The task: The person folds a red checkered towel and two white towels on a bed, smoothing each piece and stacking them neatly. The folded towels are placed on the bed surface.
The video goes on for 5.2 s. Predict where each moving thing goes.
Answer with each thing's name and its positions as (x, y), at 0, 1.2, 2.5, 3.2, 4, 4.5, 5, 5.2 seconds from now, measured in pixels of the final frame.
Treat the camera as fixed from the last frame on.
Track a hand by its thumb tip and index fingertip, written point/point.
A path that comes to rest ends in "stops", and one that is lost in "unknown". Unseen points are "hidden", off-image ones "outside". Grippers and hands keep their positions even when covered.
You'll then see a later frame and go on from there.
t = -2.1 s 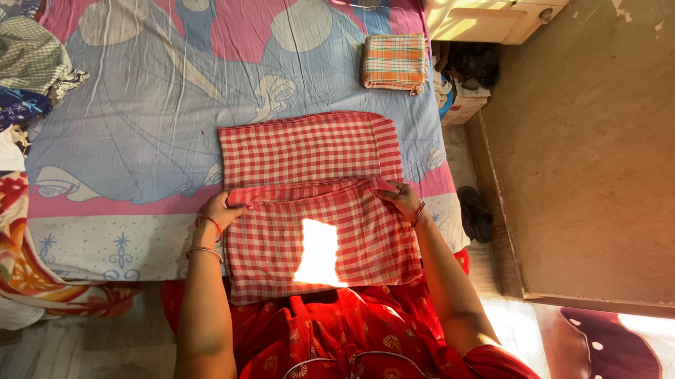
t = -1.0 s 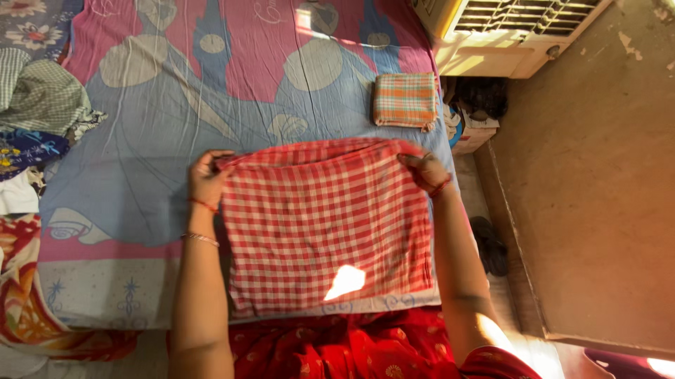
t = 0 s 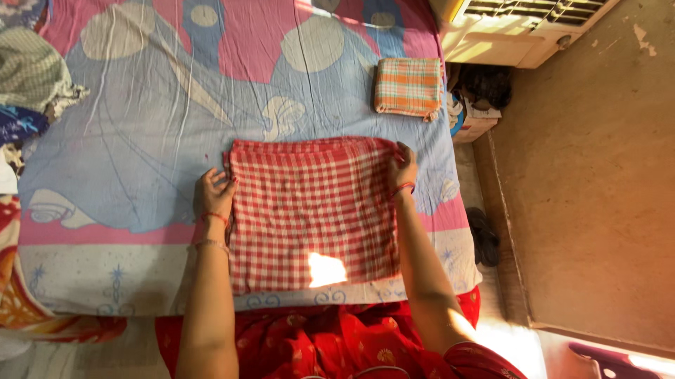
red checkered towel: (314, 214) (321, 205) (321, 224) stops
left hand: (235, 182)/(215, 169) (227, 270)/(217, 265) (207, 263)/(206, 264) (227, 224)/(217, 232) (242, 212)/(223, 193) (269, 184)/(252, 163) (249, 177)/(244, 163) (252, 176)/(245, 160)
right hand: (394, 157)/(399, 141) (417, 247)/(420, 244) (354, 243)/(364, 218) (353, 243)/(361, 218) (391, 207)/(411, 187) (356, 178)/(360, 155) (330, 168)/(320, 148) (312, 182)/(305, 158)

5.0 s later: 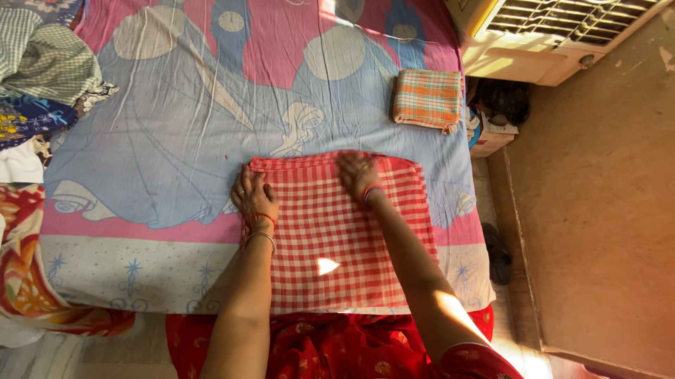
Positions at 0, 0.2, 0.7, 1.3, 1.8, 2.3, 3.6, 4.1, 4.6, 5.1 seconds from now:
red checkered towel: (337, 234) (337, 234) (337, 234) (337, 234) (337, 234) (337, 234) (337, 234) (339, 229) (346, 264) (338, 228)
left hand: (267, 186)/(263, 173) (269, 185)/(264, 169) (270, 183)/(256, 166) (283, 187)/(267, 169) (281, 234)/(263, 212) (274, 233)/(256, 212) (254, 315)/(266, 300) (237, 292)/(244, 287) (215, 319)/(221, 312) (256, 205)/(248, 196)
right hand: (345, 181)/(337, 161) (327, 193)/(321, 170) (384, 179)/(401, 161) (386, 224)/(406, 205) (388, 223)/(408, 203) (361, 257)/(377, 232) (420, 305)/(415, 284) (407, 298)/(410, 272) (474, 313)/(465, 307) (416, 206)/(417, 206)

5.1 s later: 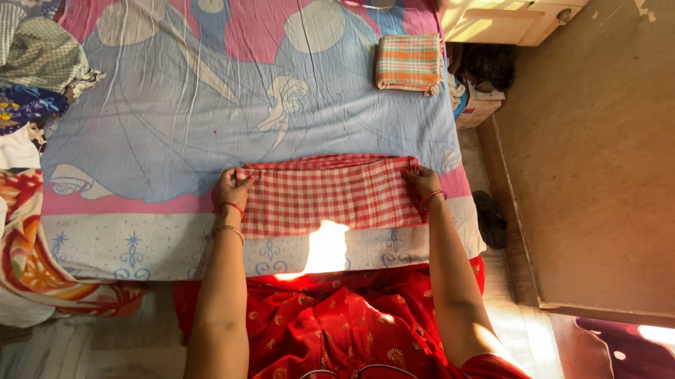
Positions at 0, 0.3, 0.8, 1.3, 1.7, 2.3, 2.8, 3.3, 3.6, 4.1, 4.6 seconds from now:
red checkered towel: (330, 196) (330, 192) (331, 192) (331, 192) (329, 193) (329, 193) (329, 193) (329, 193) (330, 195) (333, 191) (343, 234)
left hand: (249, 177)/(240, 170) (246, 169)/(241, 163) (331, 195)/(332, 175) (333, 192)/(326, 172) (328, 196)/(320, 164) (262, 186)/(247, 167) (281, 199)/(267, 179) (245, 229)/(231, 231) (223, 231)/(212, 229) (267, 219)/(266, 209) (240, 183)/(234, 175)
right hand: (404, 170)/(404, 170) (408, 167)/(409, 167) (333, 189)/(330, 173) (345, 160)/(344, 157) (320, 173)/(324, 155) (398, 172)/(415, 155) (367, 192)/(376, 173) (409, 230)/(409, 213) (414, 223)/(417, 214) (416, 211)/(413, 205) (436, 181)/(433, 181)

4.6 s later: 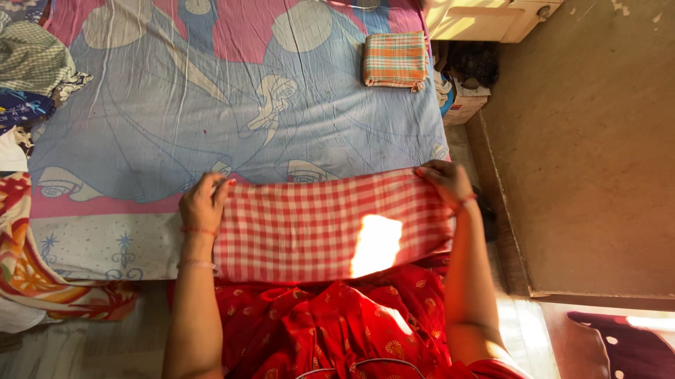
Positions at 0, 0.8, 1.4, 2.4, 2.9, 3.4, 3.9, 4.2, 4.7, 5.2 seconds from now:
red checkered towel: (332, 226) (319, 224) (321, 216) (326, 222) (328, 221) (327, 217) (322, 221) (352, 211) (369, 203) (373, 212)
left hand: (226, 180)/(220, 171) (279, 202)/(269, 182) (314, 219)/(305, 198) (249, 220)/(225, 217) (246, 226)/(225, 226) (249, 230)/(229, 232) (243, 224)/(237, 218) (335, 216)/(326, 180) (345, 253)/(344, 212) (344, 240)/(345, 224)
right hand: (422, 169)/(419, 170) (354, 201)/(365, 180) (318, 220)/(327, 194) (301, 205)/(318, 178) (413, 194)/(436, 178) (289, 224)/(305, 194) (408, 207)/(425, 191) (401, 196)/(389, 185) (411, 211)/(414, 190) (419, 221)/(422, 201)

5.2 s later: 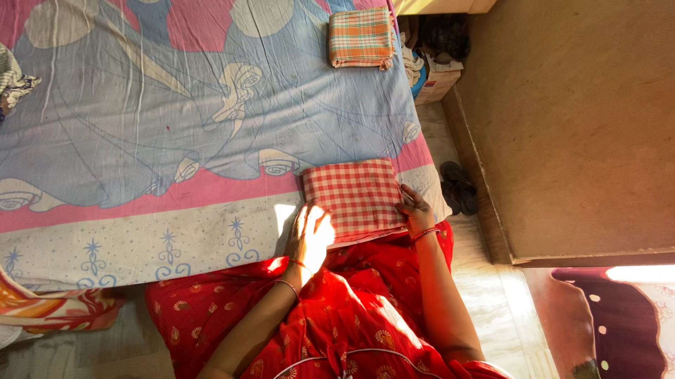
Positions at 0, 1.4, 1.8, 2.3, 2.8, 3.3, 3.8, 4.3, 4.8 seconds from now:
red checkered towel: (353, 201) (351, 207) (351, 204) (340, 171) (332, 176) (332, 176) (332, 176) (336, 173) (335, 171)
left hand: (326, 231)/(326, 215) (319, 186)/(312, 163) (311, 181)/(303, 160) (274, 168)/(286, 157) (267, 168)/(264, 156) (338, 168)/(332, 146) (300, 172)/(291, 152) (284, 171)/(276, 154) (319, 221)/(316, 210)
right hand: (400, 206)/(403, 186) (377, 186)/(396, 180) (374, 188)/(376, 180) (304, 190)/(301, 167) (341, 159)/(354, 134) (333, 168)/(332, 142) (367, 177)/(384, 156) (345, 181)/(342, 175) (330, 191)/(326, 184)

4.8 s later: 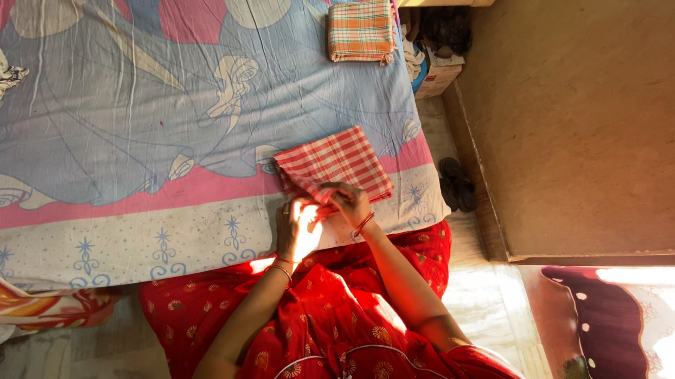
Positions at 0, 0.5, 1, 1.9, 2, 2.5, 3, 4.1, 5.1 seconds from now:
red checkered towel: (334, 172) (334, 173) (334, 173) (334, 173) (336, 177) (339, 175) (360, 160) (361, 34) (334, 46)
left hand: (317, 222)/(315, 211) (335, 234)/(340, 222) (326, 179)/(331, 159) (309, 169)/(292, 146) (309, 170)/(292, 147) (307, 171)/(292, 149) (294, 164)/(283, 147) (310, 163)/(303, 142) (307, 244)/(301, 220)
right hand: (328, 192)/(325, 184) (339, 191)/(325, 190) (357, 165)/(345, 155) (359, 175)/(378, 169) (362, 181)/(379, 178) (337, 199)/(330, 196) (358, 172)/(362, 159) (353, 70)/(358, 69) (307, 205)/(309, 183)

